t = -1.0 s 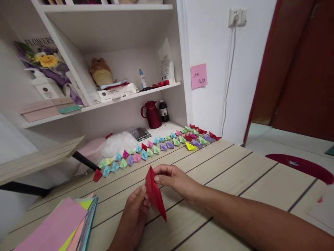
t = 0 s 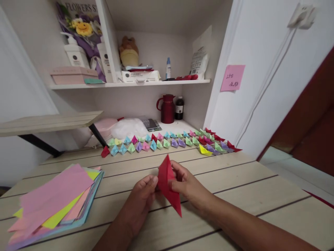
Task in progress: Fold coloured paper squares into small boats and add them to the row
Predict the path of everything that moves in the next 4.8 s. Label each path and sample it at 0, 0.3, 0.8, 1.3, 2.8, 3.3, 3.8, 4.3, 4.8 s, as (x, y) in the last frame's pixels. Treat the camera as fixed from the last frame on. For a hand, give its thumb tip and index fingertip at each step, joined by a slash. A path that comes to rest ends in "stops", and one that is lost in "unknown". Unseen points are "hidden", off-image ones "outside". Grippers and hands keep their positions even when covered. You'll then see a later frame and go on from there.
red folded paper boat: (169, 184) (168, 189) (168, 189) (170, 192) (163, 180) stops
left hand: (160, 177)/(165, 181) (159, 177)/(164, 180) (160, 179)/(163, 179) (160, 180)/(165, 180) (159, 179)/(158, 166) (160, 179)/(163, 174) (156, 174)/(163, 165) (153, 173)/(156, 166) (157, 174)/(162, 169)
right hand: (166, 186)/(163, 174) (165, 188)/(160, 174) (167, 182)/(162, 175) (169, 183)/(159, 182) (166, 171)/(169, 162) (169, 174)/(165, 175) (169, 179)/(162, 172) (170, 182)/(159, 168) (167, 173)/(163, 174)

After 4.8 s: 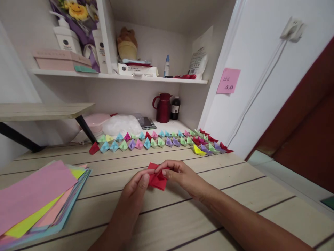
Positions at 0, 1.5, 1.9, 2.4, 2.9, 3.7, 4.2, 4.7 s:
red folded paper boat: (157, 177) (153, 181) (153, 179) (155, 178) (156, 180) (155, 175) (157, 177) (163, 183)
left hand: (151, 172)/(156, 167) (154, 180)/(152, 172) (155, 185)/(151, 167) (154, 180)/(153, 172) (152, 175)/(148, 184) (155, 180)/(142, 165) (160, 184)/(153, 171) (159, 182)/(156, 183)
right hand: (161, 171)/(158, 173) (160, 199)/(145, 177) (161, 196)/(148, 171) (158, 180)/(154, 172) (160, 171)/(163, 174) (162, 170)/(160, 162) (158, 176)/(157, 174) (159, 183)/(162, 183)

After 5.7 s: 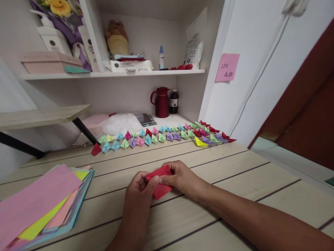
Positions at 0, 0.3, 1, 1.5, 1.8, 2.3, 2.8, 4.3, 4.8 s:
red folded paper boat: (160, 182) (160, 179) (153, 167) (164, 159) (159, 178) (153, 183) (151, 179) (149, 173) (154, 173)
left hand: (161, 176)/(157, 179) (155, 172)/(157, 175) (156, 175)/(155, 177) (159, 175)/(159, 183) (140, 167)/(161, 169) (149, 171)/(152, 168) (151, 174)/(153, 171) (148, 171)/(149, 169) (153, 172)/(152, 172)
right hand: (155, 182)/(160, 180) (157, 181)/(160, 179) (162, 163)/(159, 166) (163, 162)/(166, 165) (168, 171)/(159, 172) (163, 176)/(156, 180) (157, 178)/(159, 180) (160, 164)/(160, 161) (157, 174)/(163, 175)

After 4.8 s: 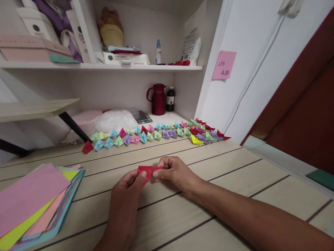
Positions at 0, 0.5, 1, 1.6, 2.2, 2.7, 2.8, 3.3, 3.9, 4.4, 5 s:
red folded paper boat: (149, 172) (149, 174) (154, 176) (147, 174) (155, 179) (154, 176) (157, 168) (155, 171) (156, 174) stops
left hand: (147, 171)/(147, 171) (148, 173)/(146, 172) (148, 170)/(146, 168) (150, 174)/(149, 178) (148, 171)/(157, 184) (145, 171)/(155, 178) (145, 170)/(154, 173) (153, 175)/(153, 173) (155, 177)/(157, 180) (156, 178)/(159, 178) (151, 174)/(153, 175)
right hand: (152, 173)/(158, 174) (153, 168)/(152, 167) (153, 169)/(160, 171) (153, 171)/(160, 171) (153, 174)/(154, 172) (156, 168)/(158, 175) (157, 163)/(158, 168) (157, 165)/(156, 169) (155, 167)/(157, 174) (156, 166)/(155, 173) (156, 165)/(153, 172)

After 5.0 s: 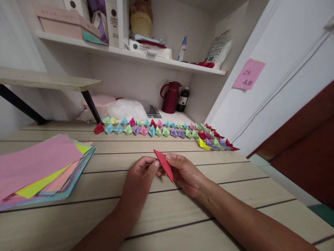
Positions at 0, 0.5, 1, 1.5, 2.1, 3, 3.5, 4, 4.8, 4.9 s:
red folded paper boat: (164, 165) (164, 165) (165, 167) (163, 168) (161, 171) (158, 169) (148, 161) (149, 161) (162, 164) (164, 164)
left hand: (161, 162)/(161, 164) (160, 160)/(157, 150) (163, 165)/(161, 154) (162, 166)/(161, 161) (158, 168)/(158, 161) (160, 169)/(164, 169) (148, 162)/(150, 157) (151, 166)/(152, 160) (156, 168)/(158, 168) (155, 168)/(159, 163)
right hand: (167, 155)/(162, 162) (165, 156)/(160, 162) (164, 157)/(160, 161) (164, 159)/(164, 167) (163, 162)/(165, 169) (161, 162)/(162, 165) (169, 162)/(168, 166) (153, 179)/(155, 164) (168, 166)/(165, 162) (167, 167)/(166, 162)

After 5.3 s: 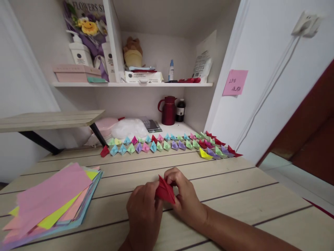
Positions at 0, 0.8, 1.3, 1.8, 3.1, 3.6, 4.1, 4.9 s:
red folded paper boat: (165, 191) (167, 192) (167, 191) (160, 183) (167, 176) (152, 181) stops
left hand: (156, 191)/(160, 185) (157, 193)/(160, 188) (157, 194)/(159, 197) (158, 186)/(156, 182) (167, 183)/(155, 167) (156, 178)/(154, 169) (151, 176)/(151, 167) (159, 180)/(160, 172)
right hand: (169, 191)/(168, 186) (165, 189)/(168, 185) (166, 192)/(167, 185) (167, 185)/(168, 171) (172, 174)/(171, 171) (167, 173)/(166, 161) (160, 185)/(159, 189) (160, 183)/(159, 185)

